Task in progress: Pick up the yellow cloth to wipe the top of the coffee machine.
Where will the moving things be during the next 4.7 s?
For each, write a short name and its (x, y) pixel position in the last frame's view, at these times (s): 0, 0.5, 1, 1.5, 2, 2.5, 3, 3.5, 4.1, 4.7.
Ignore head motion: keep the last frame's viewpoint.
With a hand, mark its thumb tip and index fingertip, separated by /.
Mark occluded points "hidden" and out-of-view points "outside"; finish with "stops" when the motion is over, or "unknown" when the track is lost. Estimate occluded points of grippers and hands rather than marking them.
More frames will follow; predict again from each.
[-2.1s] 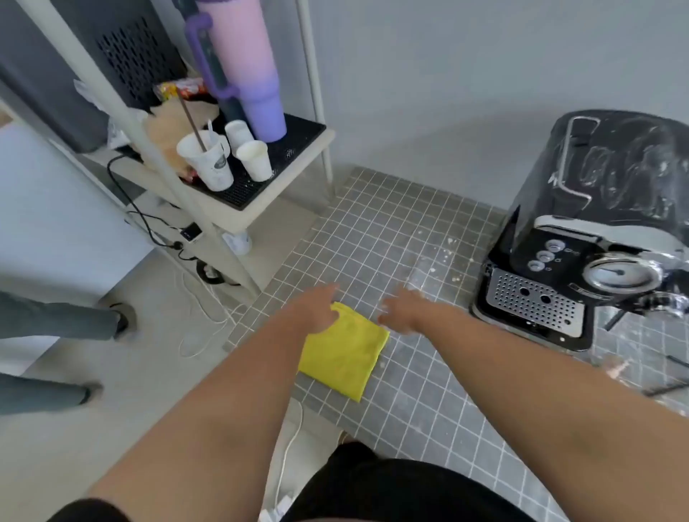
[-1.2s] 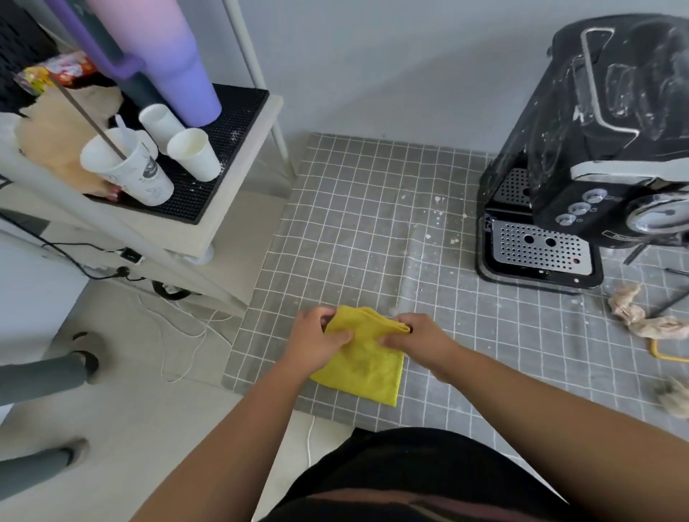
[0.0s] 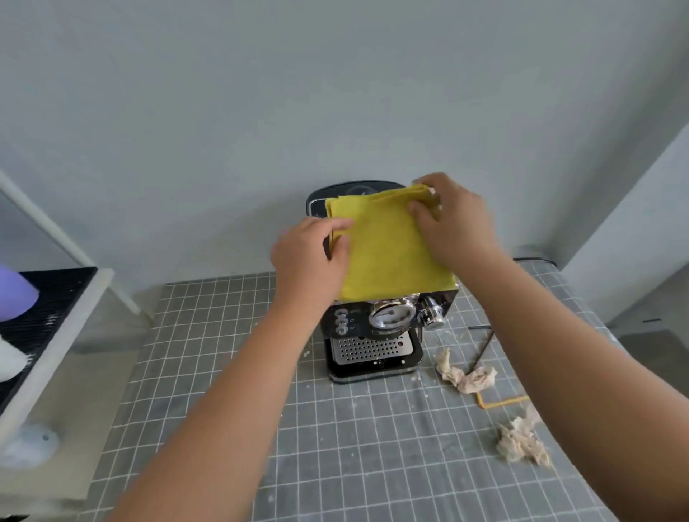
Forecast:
yellow cloth: (388, 243) (361, 234) (358, 225) (363, 209) (369, 222) (364, 202) (373, 245) (370, 232) (347, 210) (378, 261)
left hand: (347, 231)/(355, 220) (291, 192)/(309, 199) (294, 215)/(293, 211) (307, 218)/(305, 194) (308, 219)/(306, 194) (308, 221)/(308, 204) (305, 215)/(304, 196) (307, 219)/(305, 200) (302, 215)/(278, 200) (304, 216)/(283, 197)
right hand: (413, 197)/(420, 178) (331, 251)/(309, 241) (322, 250)/(306, 240) (339, 215)/(334, 202) (354, 231)/(341, 218) (345, 211)/(338, 196) (362, 252)/(347, 236) (358, 239)/(347, 223) (323, 222)/(308, 214) (374, 264)/(348, 250)

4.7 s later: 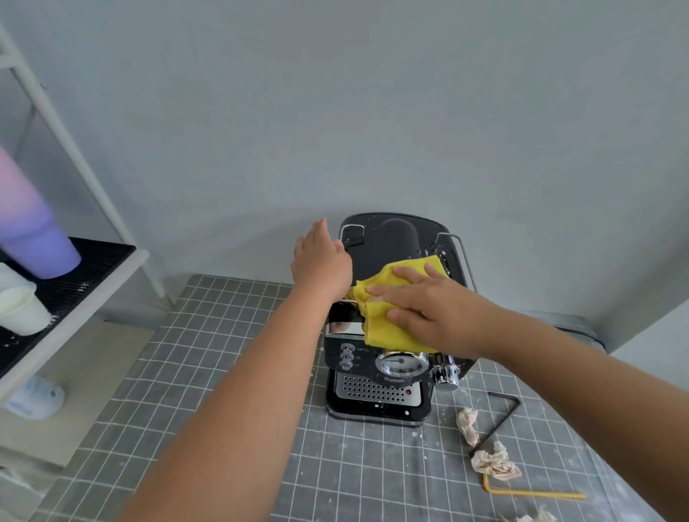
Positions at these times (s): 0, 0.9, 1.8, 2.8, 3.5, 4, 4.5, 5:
yellow cloth: (396, 303) (381, 249) (403, 299) (412, 266) (415, 260) (427, 286) (426, 280) (439, 251)
left hand: (332, 239)/(317, 216) (333, 239)/(319, 220) (334, 238)/(321, 220) (337, 239)/(330, 218) (338, 241)/(335, 220) stops
right hand: (392, 305)/(368, 284) (361, 255)/(343, 240) (403, 308)/(376, 291) (387, 263)/(412, 240) (405, 251)/(413, 230) (412, 276)/(430, 294) (411, 267)/(430, 268) (406, 246)/(418, 241)

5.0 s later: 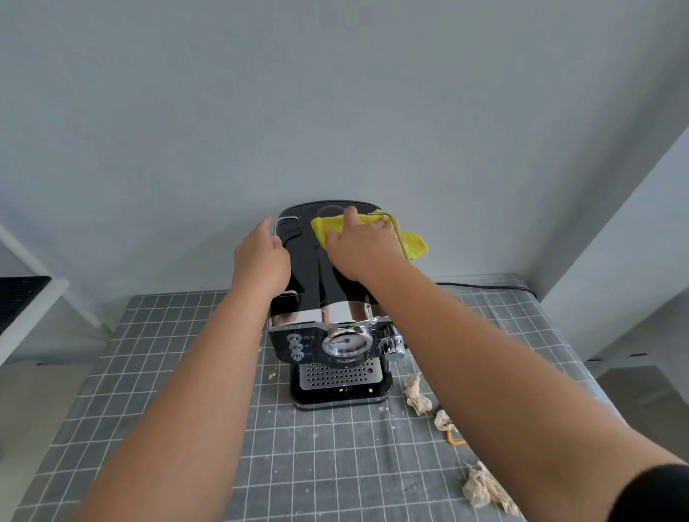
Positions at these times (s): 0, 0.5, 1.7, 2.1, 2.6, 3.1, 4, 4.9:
yellow cloth: (368, 231) (369, 233) (419, 290) (403, 279) (439, 308) (388, 267) (377, 281) (424, 250)
right hand: (335, 231)/(349, 226) (342, 235)/(357, 224) (422, 283)/(406, 264) (431, 296)/(399, 283) (455, 291)/(425, 277) (389, 259)/(366, 265) (397, 263)/(380, 299) (424, 233)/(405, 225)

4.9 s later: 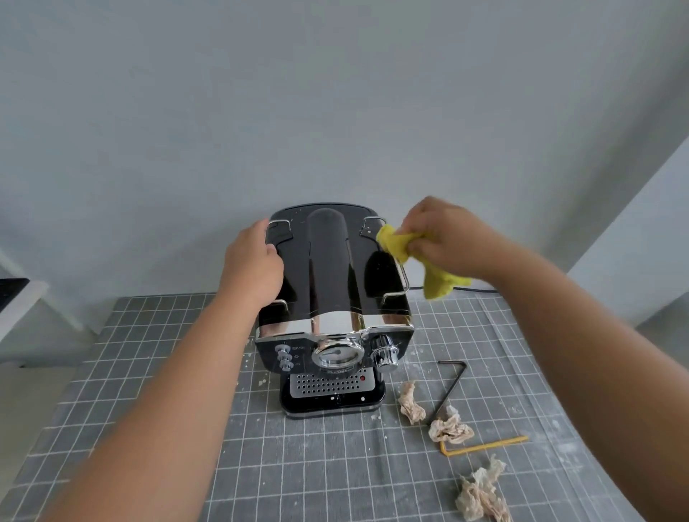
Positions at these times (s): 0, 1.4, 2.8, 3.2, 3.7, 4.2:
yellow cloth: (418, 258) (382, 227) (329, 222) (327, 214) (322, 228) (283, 204)
left hand: (263, 242)/(264, 216) (278, 241)/(269, 213) (268, 238)/(265, 213) (264, 239)/(262, 219) stops
right hand: (418, 241)/(399, 232) (401, 242)/(378, 224) (325, 242)/(305, 235) (310, 226)/(301, 218) (311, 244)/(297, 239) (295, 213)/(278, 211)

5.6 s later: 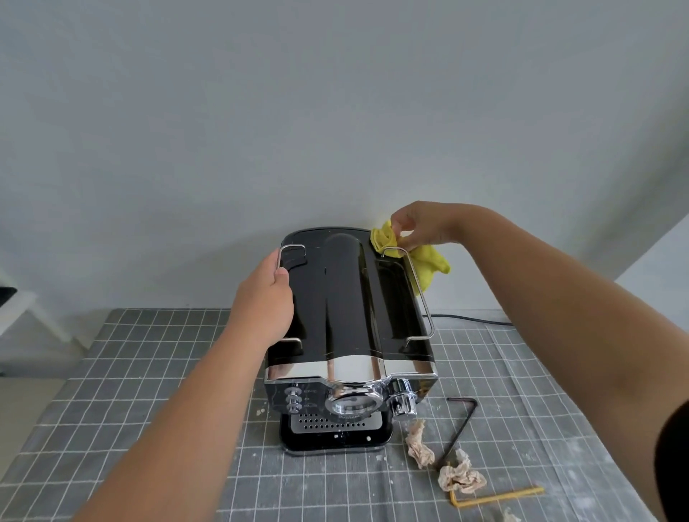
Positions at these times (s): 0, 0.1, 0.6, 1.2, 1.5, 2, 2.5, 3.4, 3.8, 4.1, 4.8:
yellow cloth: (409, 254) (410, 255) (310, 237) (302, 237) (322, 230) (350, 243) (345, 241) (387, 247) (355, 234) (304, 231) (367, 314)
left hand: (277, 265)/(291, 248) (276, 266)/(289, 247) (275, 264)/(286, 248) (274, 268)/(239, 235) (272, 269)/(240, 237) (275, 270)/(245, 240) (276, 267)/(251, 240) (274, 267)/(250, 242) (275, 265)/(260, 242) stops
right hand: (396, 256)/(398, 247) (398, 258)/(398, 249) (313, 246)/(299, 241) (288, 254)/(277, 250) (306, 242)/(295, 233) (321, 241)/(320, 238) (319, 240)/(319, 236) (364, 246)/(365, 239) (336, 230)/(327, 224) (288, 237)/(283, 230) (368, 331)/(363, 330)

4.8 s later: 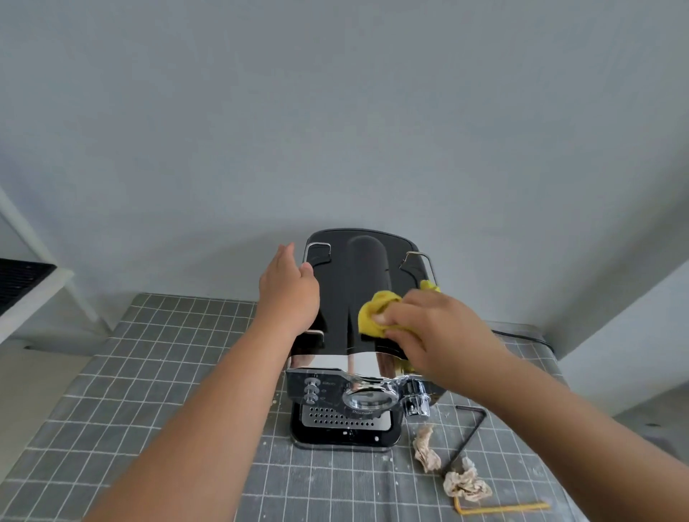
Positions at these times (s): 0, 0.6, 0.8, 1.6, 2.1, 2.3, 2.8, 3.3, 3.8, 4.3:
yellow cloth: (388, 312) (475, 348) (430, 320) (425, 330) (352, 325) (359, 348) (344, 347) (311, 299) (312, 306) (314, 289)
left hand: (302, 260)/(288, 240) (303, 261)/(291, 240) (303, 260)/(291, 242) (302, 261)/(290, 245) (303, 262)/(291, 246) (304, 261)/(293, 245) (316, 265)/(314, 250) (294, 232)/(299, 241) (283, 228)/(300, 239) (279, 240)/(292, 247)
right hand: (388, 328)/(383, 328) (480, 358)/(458, 347) (435, 317)/(423, 306) (421, 319)/(403, 326) (352, 324)/(339, 324) (361, 347)/(345, 350) (348, 343)/(337, 344) (304, 300)/(301, 297) (308, 305)/(296, 302) (317, 288)/(305, 290)

